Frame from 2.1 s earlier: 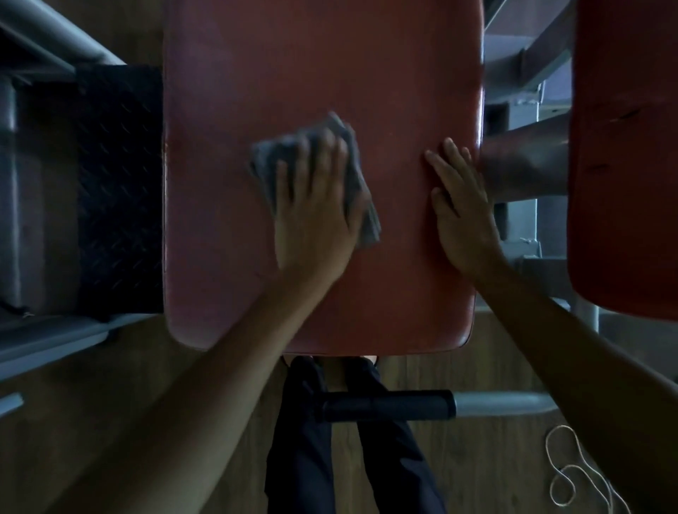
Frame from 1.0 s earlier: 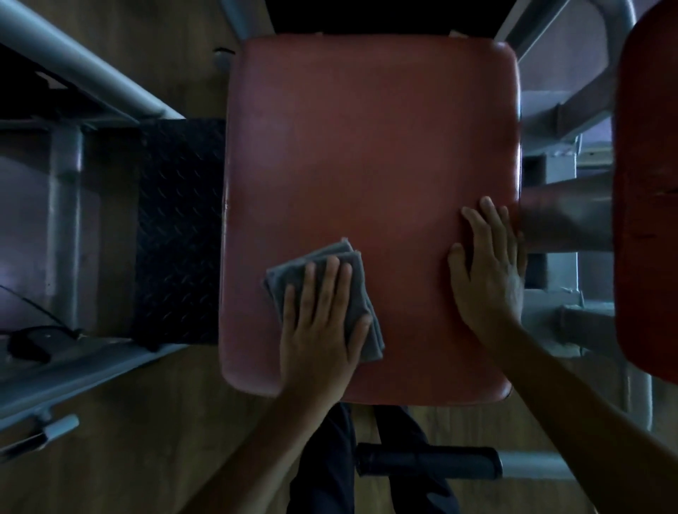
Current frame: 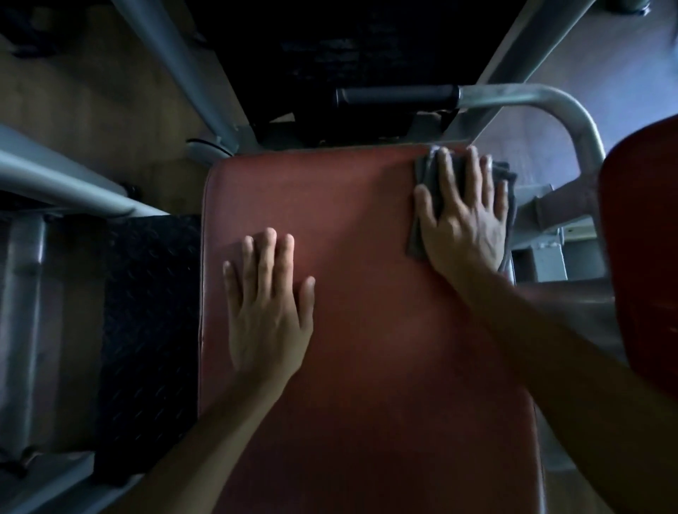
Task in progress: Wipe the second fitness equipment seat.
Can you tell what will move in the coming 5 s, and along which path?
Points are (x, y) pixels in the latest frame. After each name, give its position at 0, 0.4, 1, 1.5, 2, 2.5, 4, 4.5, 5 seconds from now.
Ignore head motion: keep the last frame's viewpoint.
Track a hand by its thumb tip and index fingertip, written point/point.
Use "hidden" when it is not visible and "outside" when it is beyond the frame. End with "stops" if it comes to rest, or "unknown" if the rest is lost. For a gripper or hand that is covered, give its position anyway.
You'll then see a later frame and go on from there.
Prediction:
gray cleaning rag: (463, 207) (374, 181) (362, 179) (236, 180) (220, 317) (223, 286) (214, 435) (320, 480) outside
left hand: (305, 281)/(278, 241) (304, 279)/(280, 241) (406, 155)/(384, 133) (242, 139)/(240, 162) (194, 301)/(203, 273) (201, 275)/(208, 251) (214, 425)/(196, 377) (307, 438)/(324, 405) (306, 441)/(335, 430)
right hand: (424, 190)/(447, 152) (330, 157)/(350, 138) (424, 228)/(438, 194) (320, 260)/(340, 228) (275, 350)/(287, 309) (276, 385)/(287, 340) (285, 436)/(303, 389) (351, 470)/(349, 439) outside

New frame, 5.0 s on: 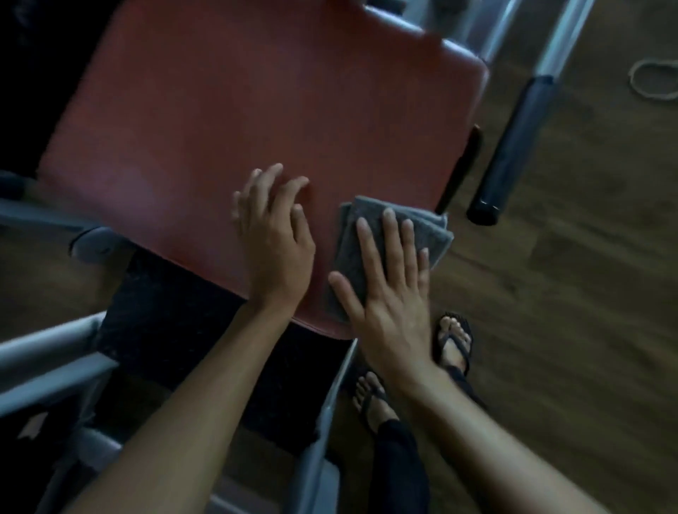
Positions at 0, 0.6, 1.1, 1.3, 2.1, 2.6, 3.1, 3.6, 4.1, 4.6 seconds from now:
gray cleaning rag: (388, 254) (396, 271) (399, 296) (405, 281) (419, 264) (408, 294) (420, 279) (424, 250) (439, 248) (431, 258)
left hand: (294, 205)/(302, 179) (388, 202)/(392, 161) stops
right hand: (337, 275)/(369, 224) (398, 256)/(424, 239) (396, 285)/(421, 257) (405, 264)/(426, 238) (397, 280)/(412, 252) (386, 308)/(413, 285) (405, 287)/(413, 270) (424, 251)/(423, 233) (420, 259)/(417, 243) (423, 259)/(423, 245)

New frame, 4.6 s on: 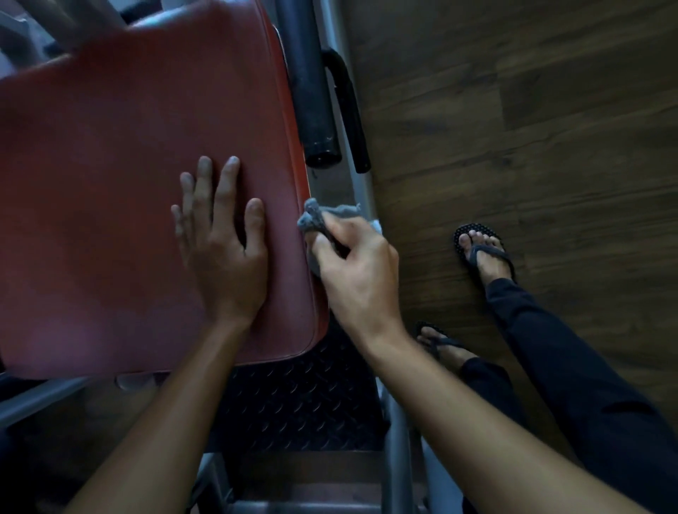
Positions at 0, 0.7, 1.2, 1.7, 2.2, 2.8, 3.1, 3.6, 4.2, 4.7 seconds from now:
gray cleaning rag: (327, 225) (248, 47) outside (112, 41) outside (138, 178) (141, 186) (169, 211) outside hidden
left hand: (249, 202)/(225, 162) (100, 186)/(90, 173) (51, 188)/(24, 181) (62, 199)/(31, 194) (71, 200)/(39, 195) (124, 278)/(101, 264) (150, 297)/(123, 282) (150, 297)/(118, 283) outside unknown
right hand: (319, 232)/(312, 218) (232, 58)/(272, 2) (113, 45)/outside (82, 71)/(81, 24) outside (141, 232)/(112, 184) (157, 243)/(112, 194) (182, 238)/(151, 219) outside unknown

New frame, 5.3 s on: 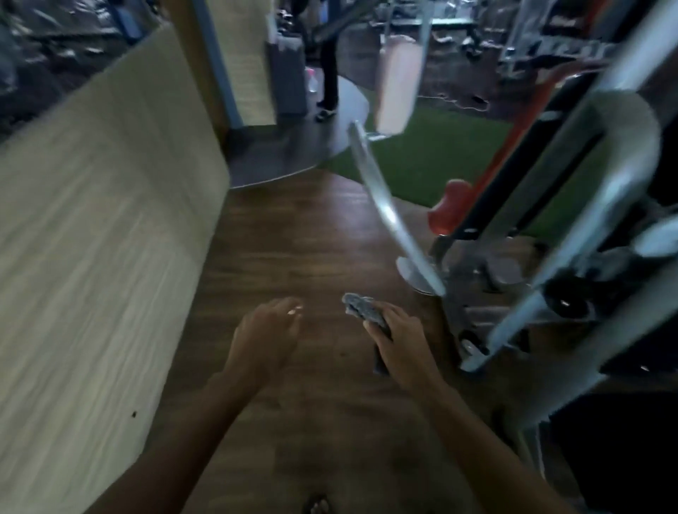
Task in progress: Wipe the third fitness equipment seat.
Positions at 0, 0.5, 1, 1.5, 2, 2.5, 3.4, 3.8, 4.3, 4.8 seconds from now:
gray cleaning rag: (368, 318) (238, 210) (229, 124) (293, 97) (382, 93) (424, 143) (460, 204) (466, 206) (464, 212) (478, 215)
left hand: (300, 315)/(304, 308) (175, 214)/(180, 212) (184, 122)/(185, 126) (267, 83)/(268, 87) (372, 74)/(373, 79) (433, 124)/(438, 130) (470, 193)/(480, 198) stops
right hand: (365, 321)/(363, 309) (234, 209)/(235, 202) (227, 123)/(230, 121) (289, 96)/(296, 95) (380, 91)/(389, 93) (424, 141)/(431, 147) (465, 198)/(472, 208) (470, 201)/(478, 209) (471, 208)/(478, 218) (485, 209)/(492, 218)

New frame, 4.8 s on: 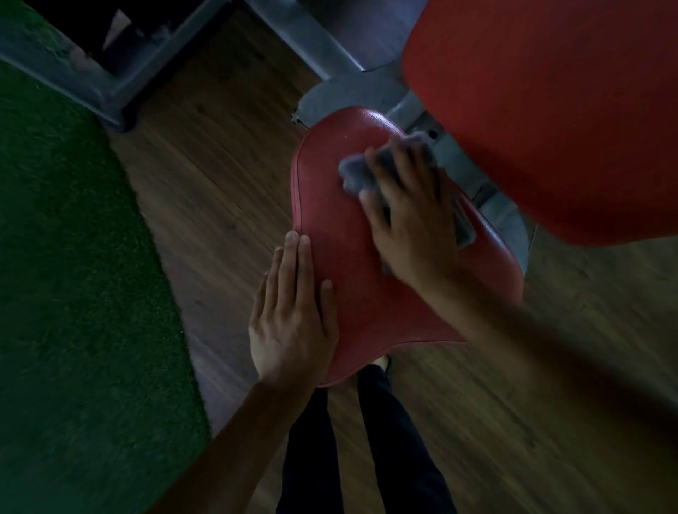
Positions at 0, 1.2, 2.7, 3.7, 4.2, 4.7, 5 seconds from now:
gray cleaning rag: (404, 198) (370, 196) (363, 292) (321, 284) (301, 280) (281, 299) (371, 272)
left hand: (321, 281)/(299, 244) (306, 277)/(292, 244) (418, 307)/(401, 249) unknown
right hand: (364, 191)/(370, 155) (336, 190)/(354, 151) (462, 257)/(473, 220) unknown

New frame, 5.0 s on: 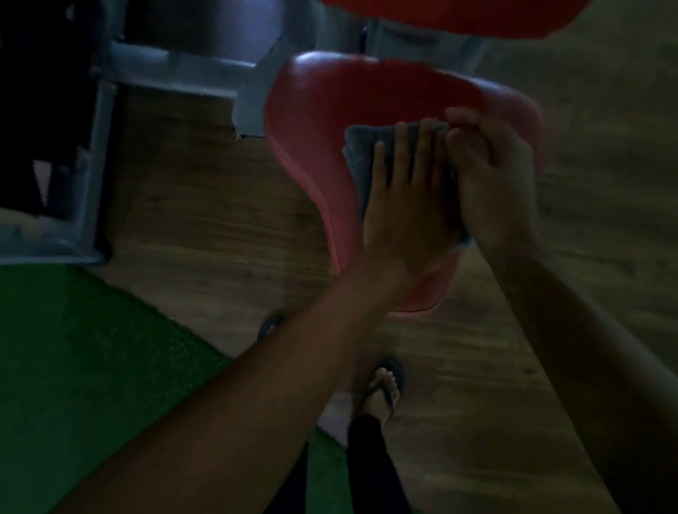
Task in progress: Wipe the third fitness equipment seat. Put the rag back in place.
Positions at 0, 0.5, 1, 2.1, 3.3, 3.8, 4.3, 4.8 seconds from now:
gray cleaning rag: (405, 182) (430, 251) (442, 299) (581, 140) (430, 162) (399, 186) outside hidden
left hand: (474, 196)/(435, 128) (371, 121)/(366, 96) (458, 180)/(470, 143) (481, 139)/(481, 99) (324, 106)/(322, 70) (324, 106)/(321, 70) outside unknown
right hand: (456, 136)/(445, 116) (388, 225)/(448, 201) (466, 297)/(464, 294) (618, 108)/(551, 134) (378, 165)/(411, 117) (383, 192)/(380, 158) outside unknown

